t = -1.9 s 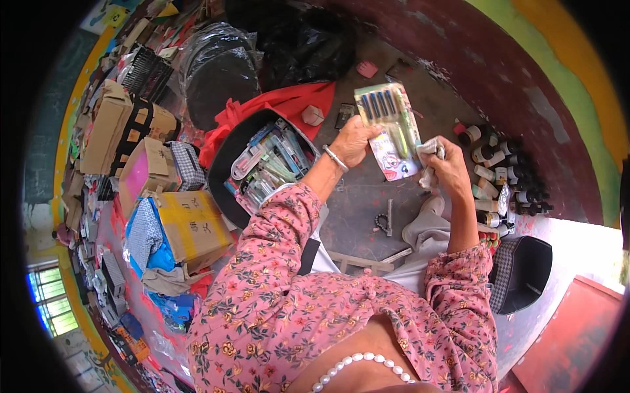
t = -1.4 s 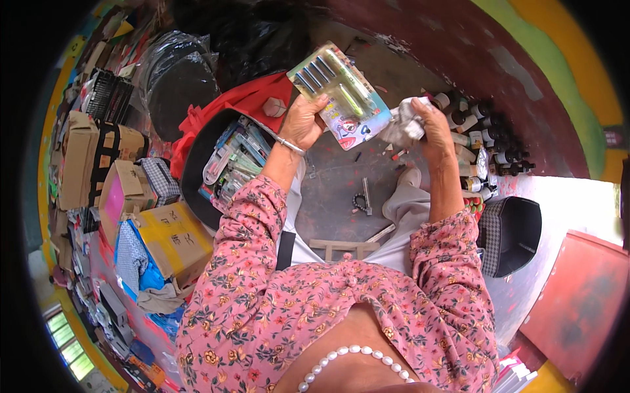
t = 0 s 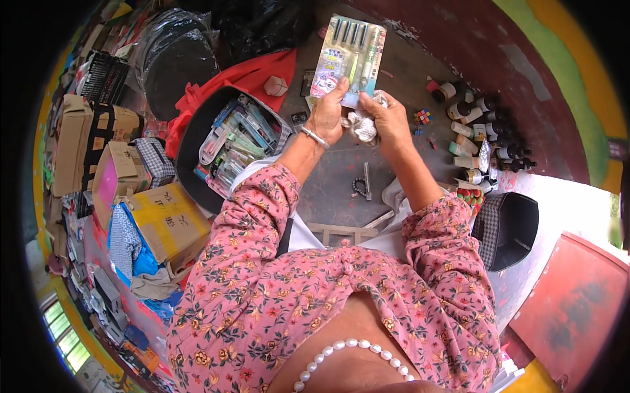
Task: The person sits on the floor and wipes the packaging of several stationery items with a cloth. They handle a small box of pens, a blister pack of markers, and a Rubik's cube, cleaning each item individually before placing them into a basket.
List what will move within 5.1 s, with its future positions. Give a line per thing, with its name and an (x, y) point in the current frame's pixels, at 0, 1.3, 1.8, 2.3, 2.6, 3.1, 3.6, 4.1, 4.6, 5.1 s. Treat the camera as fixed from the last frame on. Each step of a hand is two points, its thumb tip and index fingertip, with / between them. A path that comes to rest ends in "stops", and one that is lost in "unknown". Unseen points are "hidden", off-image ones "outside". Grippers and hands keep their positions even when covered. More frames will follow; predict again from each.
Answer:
blister pack of pens and ink cartridges: (349, 61) (368, 71) (379, 96) (398, 111) (390, 119) (389, 120) (386, 124) (385, 106) (383, 106) (361, 151)
off-white cleaning cloth: (363, 122) (357, 112) (438, 79) (358, 104) (376, 90) (459, 89) (400, 91) (479, 99) (440, 103) (402, 112)
left hand: (341, 76)/(355, 73) (352, 88)/(368, 86) (363, 103)/(374, 98) (372, 117)/(381, 106) (371, 120)/(378, 108) (360, 112)/(371, 107) (367, 119)/(377, 108) (347, 100)/(360, 94) (353, 100)/(363, 93) (381, 135)/(380, 127)
right hand: (364, 94)/(362, 96) (363, 115)/(359, 108) (433, 82)/(432, 70) (382, 98)/(371, 86) (385, 93)/(377, 80) (456, 88)/(453, 75) (400, 93)/(397, 82) (484, 89)/(485, 83) (435, 94)/(433, 86) (395, 110)/(390, 102)

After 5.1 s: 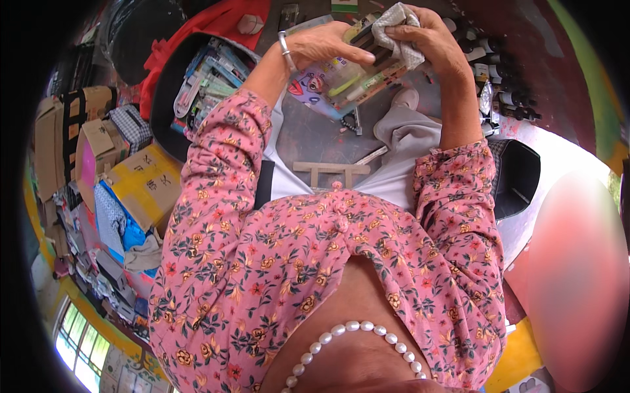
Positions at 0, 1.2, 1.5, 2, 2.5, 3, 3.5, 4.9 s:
blister pack of pens and ink cartridges: (349, 76) (353, 43) (353, 40) (331, 24) (351, 36) (356, 46) (357, 66) (376, 44)
off-white cleaning cloth: (398, 33) (450, 30) (410, 17) (386, 57) (399, 22) (416, 15) (363, 14) (421, 61)
left hand: (372, 58)/(371, 51) (349, 20)/(358, 20) (349, 17)/(359, 16) outside (345, 13)/(356, 10) (357, 25)/(366, 22) (368, 40)/(373, 37) (330, 12)/outside
right hand: (389, 31)/(383, 22) (454, 25)/(454, 16) (411, 9)/(414, 5) (385, 53)/(388, 47) (401, 18)/(405, 8) (418, 8)/outside (375, 9)/outside (398, 40)/(396, 42)

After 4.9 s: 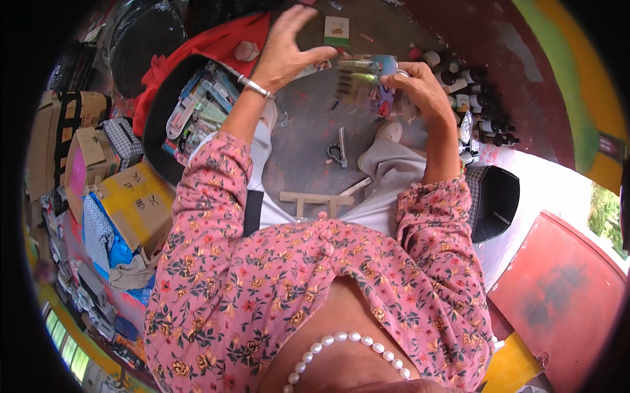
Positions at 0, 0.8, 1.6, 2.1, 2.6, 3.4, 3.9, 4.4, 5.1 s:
blister pack of pens and ink cartridges: (366, 84) (349, 108) (348, 109) (345, 108) (351, 95) (347, 99) (343, 100) (343, 100) (351, 91)
off-white cleaning cloth: (407, 100) (412, 89) (374, 80) (360, 92) (399, 58) (356, 90) (377, 70) (356, 84) (427, 64)
left hand: (326, 51)/(306, 14) (347, 105)/(354, 98) (354, 95)/(360, 88) (347, 96)/(352, 89) (353, 81)/(355, 78) (350, 85)/(353, 64) (338, 82)/(341, 54) (338, 84)/(344, 52) (347, 81)/(352, 68)
right hand: (387, 80)/(384, 81) (407, 62)/(407, 65) (381, 80)/(374, 69) (367, 85)/(361, 78) (404, 62)/(397, 50) (365, 87)/(352, 75) (354, 83)/(354, 79) (359, 69)/(361, 65) (439, 65)/(448, 57)

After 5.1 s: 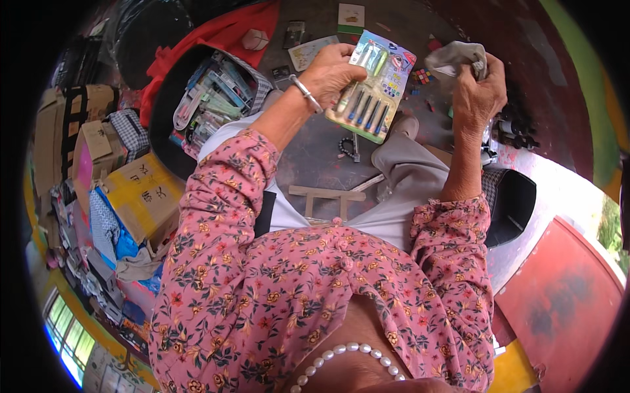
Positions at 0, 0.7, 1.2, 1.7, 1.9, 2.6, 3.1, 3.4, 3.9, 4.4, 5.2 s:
blister pack of pens and ink cartridges: (372, 85) (375, 85) (377, 83) (374, 80) (381, 93) (379, 90) (370, 80) (375, 72) (378, 70) (376, 73) (381, 76)
off-white cleaning cloth: (456, 61) (386, 78) (477, 67) (430, 82) (452, 54) (461, 60) (386, 71) (465, 79) (435, 82) (426, 79) (431, 79)
left hand: (368, 75)/(373, 60) (375, 82)/(384, 60) (368, 76)/(381, 55) (367, 78)/(379, 50) (377, 95)/(391, 56) (365, 82)/(382, 48) (367, 67)/(377, 40) (361, 60)/(373, 27) (362, 61)/(374, 25) (365, 60)/(375, 28) (377, 91)/(388, 72)
right hand: (470, 63)/(480, 56) (401, 74)/(405, 63) (484, 59)/(495, 56) (434, 77)/(438, 74) (447, 50)/(451, 49) (470, 53)/(477, 51) (392, 79)/(398, 74) (465, 72)/(466, 73) (439, 68)/(433, 66) (412, 71)/(411, 62) (416, 69)/(416, 57)

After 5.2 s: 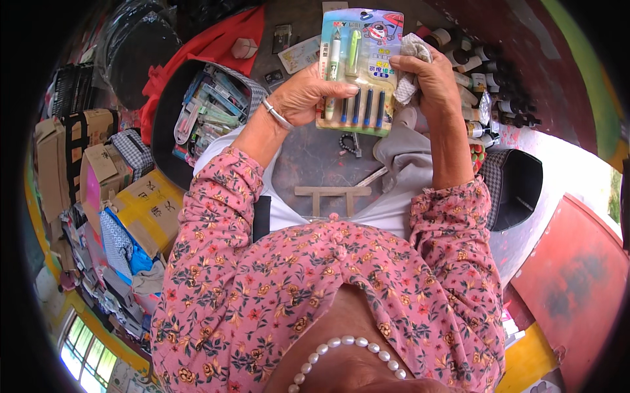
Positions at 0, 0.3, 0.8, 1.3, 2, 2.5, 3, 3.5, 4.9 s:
blister pack of pens and ink cartridges: (359, 71) (358, 69) (353, 64) (347, 62) (349, 58) (355, 68) (360, 69) (356, 65) (341, 46)
off-white cleaning cloth: (411, 67) (409, 64) (435, 56) (365, 54) (375, 53) (369, 40) (431, 30) (371, 60) (392, 64)
left hand: (355, 87)/(366, 66) (355, 88)/(364, 67) (351, 85)/(359, 64) (346, 78)/(354, 59) (351, 78)/(360, 58) (363, 86)/(370, 63) (353, 89)/(366, 66) (355, 83)/(360, 62) (344, 66)/(351, 48)
right hand: (394, 59)/(393, 46) (394, 56)/(392, 45) (449, 46)/(448, 39) (384, 74)/(368, 63) (391, 72)/(391, 66) (396, 55)/(383, 37) (452, 41)/(449, 19) (382, 59)/(378, 45) (393, 59)/(397, 44)

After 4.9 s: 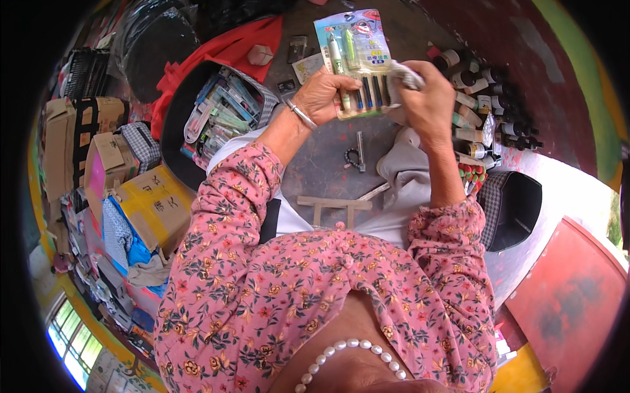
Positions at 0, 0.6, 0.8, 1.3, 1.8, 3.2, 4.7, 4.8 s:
blister pack of pens and ink cartridges: (356, 64) (343, 59) (346, 58) (349, 57) (348, 57) (334, 49) stops
off-white cleaning cloth: (403, 84) (429, 84) (421, 81) (363, 95) (382, 87) (417, 83) (404, 73) (428, 60)
left hand: (358, 83)/(365, 66) (343, 67)/(349, 49) (329, 44)/(354, 43) (341, 48)/(361, 48) (339, 44)/(359, 42) (319, 38)/(338, 33) (315, 33)/(346, 29) (317, 33)/(345, 28)
right hand: (404, 80)/(409, 66) (441, 76)/(442, 69) (429, 73)/(433, 66) (367, 96)/(368, 78) (390, 79)/(390, 62) (420, 83)/(418, 63) (422, 57)/(415, 51) (428, 46)/(429, 44)

